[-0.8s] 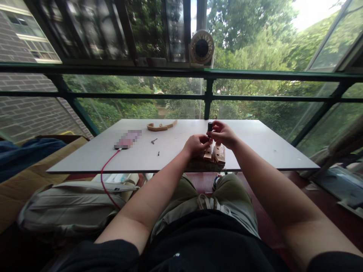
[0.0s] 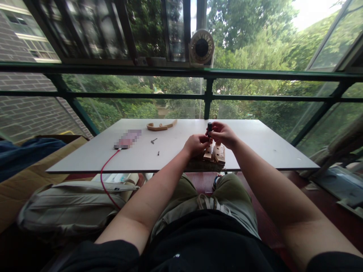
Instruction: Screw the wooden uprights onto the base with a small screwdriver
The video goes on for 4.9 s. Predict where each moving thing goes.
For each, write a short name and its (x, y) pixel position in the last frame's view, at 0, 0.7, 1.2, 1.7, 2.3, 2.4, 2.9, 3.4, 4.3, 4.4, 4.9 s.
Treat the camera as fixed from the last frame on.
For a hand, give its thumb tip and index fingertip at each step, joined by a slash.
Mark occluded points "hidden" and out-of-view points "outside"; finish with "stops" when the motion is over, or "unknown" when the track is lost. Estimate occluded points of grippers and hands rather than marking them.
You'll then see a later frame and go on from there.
left hand: (212, 142)/(212, 144) (211, 142)/(212, 142) (212, 142)/(211, 140) (212, 142)/(211, 141) (213, 142)/(208, 137) (213, 142)/(209, 138) (213, 142)/(211, 142) stops

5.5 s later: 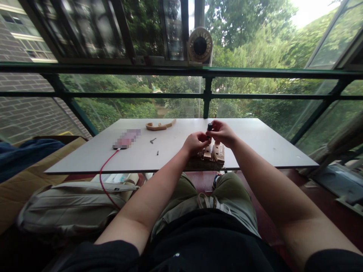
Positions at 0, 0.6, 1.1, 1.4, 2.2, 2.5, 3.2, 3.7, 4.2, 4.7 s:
left hand: (212, 141)/(209, 141) (211, 141)/(211, 140) (212, 141)/(209, 140) (210, 142)/(209, 140) (199, 135)/(202, 135) (202, 137)/(206, 137) (211, 141)/(211, 139) stops

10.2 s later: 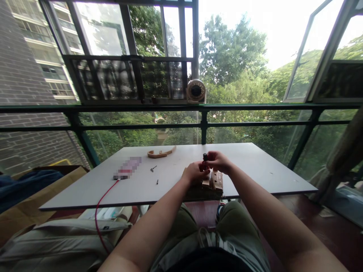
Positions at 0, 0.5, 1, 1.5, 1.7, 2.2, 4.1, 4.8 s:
small dark-handled screwdriver: (205, 159) (208, 158) (211, 157) (212, 157) (211, 159) (208, 160) (223, 179) (221, 175)
curved wooden upright: (157, 156) (157, 156) (157, 156) (157, 156) (157, 156) (157, 156) hidden (162, 150)
right hand: (204, 164)/(208, 161) (204, 162)/(209, 158) (207, 162)/(210, 158) (208, 162)/(211, 158) (207, 163)/(210, 160) (204, 166)/(208, 162) (218, 178)/(217, 178) (216, 175)/(217, 175)

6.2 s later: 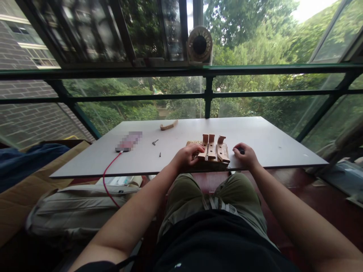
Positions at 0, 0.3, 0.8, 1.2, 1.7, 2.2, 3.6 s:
left hand: (202, 159)/(204, 154) (202, 158)/(205, 154) (203, 158)/(204, 153) (204, 158)/(205, 154) (206, 160)/(204, 155) (207, 158)/(205, 154) (158, 157)/(161, 157)

